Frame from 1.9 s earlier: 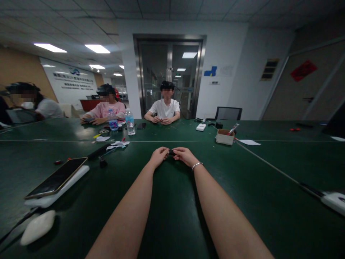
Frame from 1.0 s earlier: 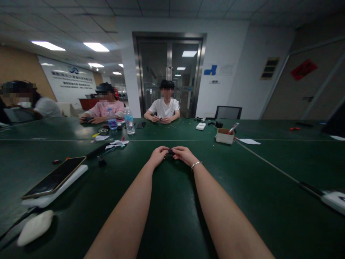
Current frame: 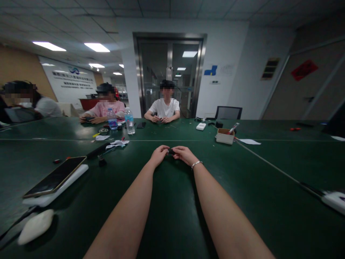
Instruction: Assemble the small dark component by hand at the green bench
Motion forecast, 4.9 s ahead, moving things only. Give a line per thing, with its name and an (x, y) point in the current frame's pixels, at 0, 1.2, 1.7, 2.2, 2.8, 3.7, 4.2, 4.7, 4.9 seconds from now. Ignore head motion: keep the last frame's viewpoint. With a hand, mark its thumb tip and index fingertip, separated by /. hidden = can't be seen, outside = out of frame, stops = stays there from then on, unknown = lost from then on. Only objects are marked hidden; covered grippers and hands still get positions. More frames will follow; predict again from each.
right hand: (172, 150)/(172, 150) (173, 149)/(172, 148) (172, 151)/(173, 143) (173, 149)/(173, 146) stops

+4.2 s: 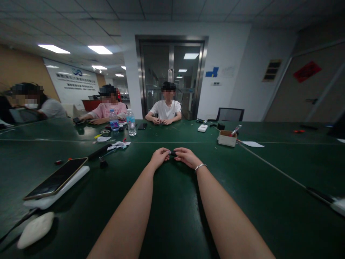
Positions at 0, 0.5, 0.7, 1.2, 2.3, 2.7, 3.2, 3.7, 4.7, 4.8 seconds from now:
left hand: (169, 151)/(170, 152) (170, 150)/(169, 151) (171, 152)/(170, 152) (170, 151)/(170, 151) (171, 153)/(170, 153) (172, 153)/(170, 152) (172, 152)/(171, 155) (171, 150)/(169, 157) stops

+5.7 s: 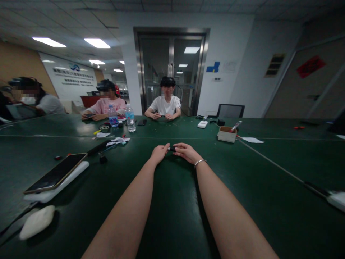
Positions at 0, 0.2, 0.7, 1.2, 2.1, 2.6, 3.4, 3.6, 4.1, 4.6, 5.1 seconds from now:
left hand: (169, 144)/(167, 154) (170, 144)/(168, 153) (171, 148)/(170, 147) stops

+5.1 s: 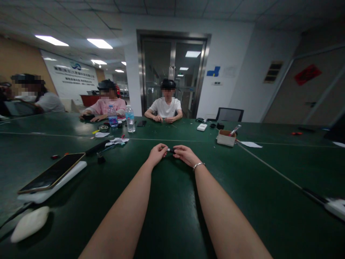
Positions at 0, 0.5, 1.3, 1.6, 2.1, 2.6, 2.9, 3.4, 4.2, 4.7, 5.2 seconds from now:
left hand: (168, 148)/(168, 148) (168, 149)/(168, 147) (168, 149)/(169, 148) (168, 148)/(168, 149) (168, 146)/(166, 153) (167, 145)/(165, 156) (168, 146)/(167, 155) (170, 152)/(170, 149) (169, 147)/(165, 155) (171, 149)/(172, 147) (168, 147)/(169, 145)
right hand: (175, 151)/(175, 147) (174, 152)/(175, 147) (174, 152)/(175, 148) (175, 152)/(175, 148) (174, 152)/(174, 148) (174, 154)/(173, 149) (173, 152)/(174, 149) (174, 147)/(175, 150) (170, 159)/(168, 154) (170, 158)/(171, 153) (169, 157)/(171, 153)

